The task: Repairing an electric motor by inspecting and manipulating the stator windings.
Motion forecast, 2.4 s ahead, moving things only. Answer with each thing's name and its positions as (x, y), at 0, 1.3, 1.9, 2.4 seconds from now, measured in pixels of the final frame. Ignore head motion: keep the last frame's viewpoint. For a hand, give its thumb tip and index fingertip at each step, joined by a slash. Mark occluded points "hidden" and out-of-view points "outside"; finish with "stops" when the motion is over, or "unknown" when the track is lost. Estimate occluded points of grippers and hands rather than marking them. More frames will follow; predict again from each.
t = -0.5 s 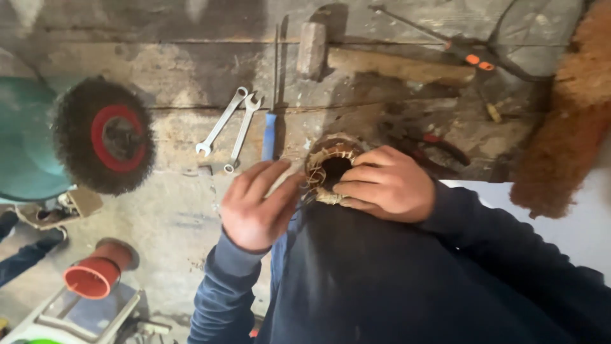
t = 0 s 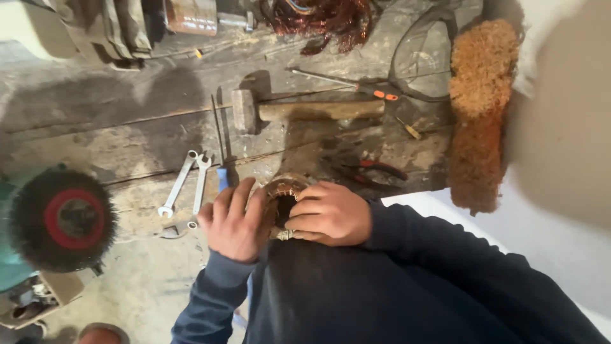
round motor stator with copper windings: (285, 205) (273, 210) stops
left hand: (269, 203)/(262, 189) (242, 216)/(228, 201) (244, 209)/(241, 203) (235, 209)/(235, 207)
right hand: (299, 237)/(290, 228) (293, 230)/(284, 224) (277, 223)/(287, 218) (278, 219)/(268, 215)

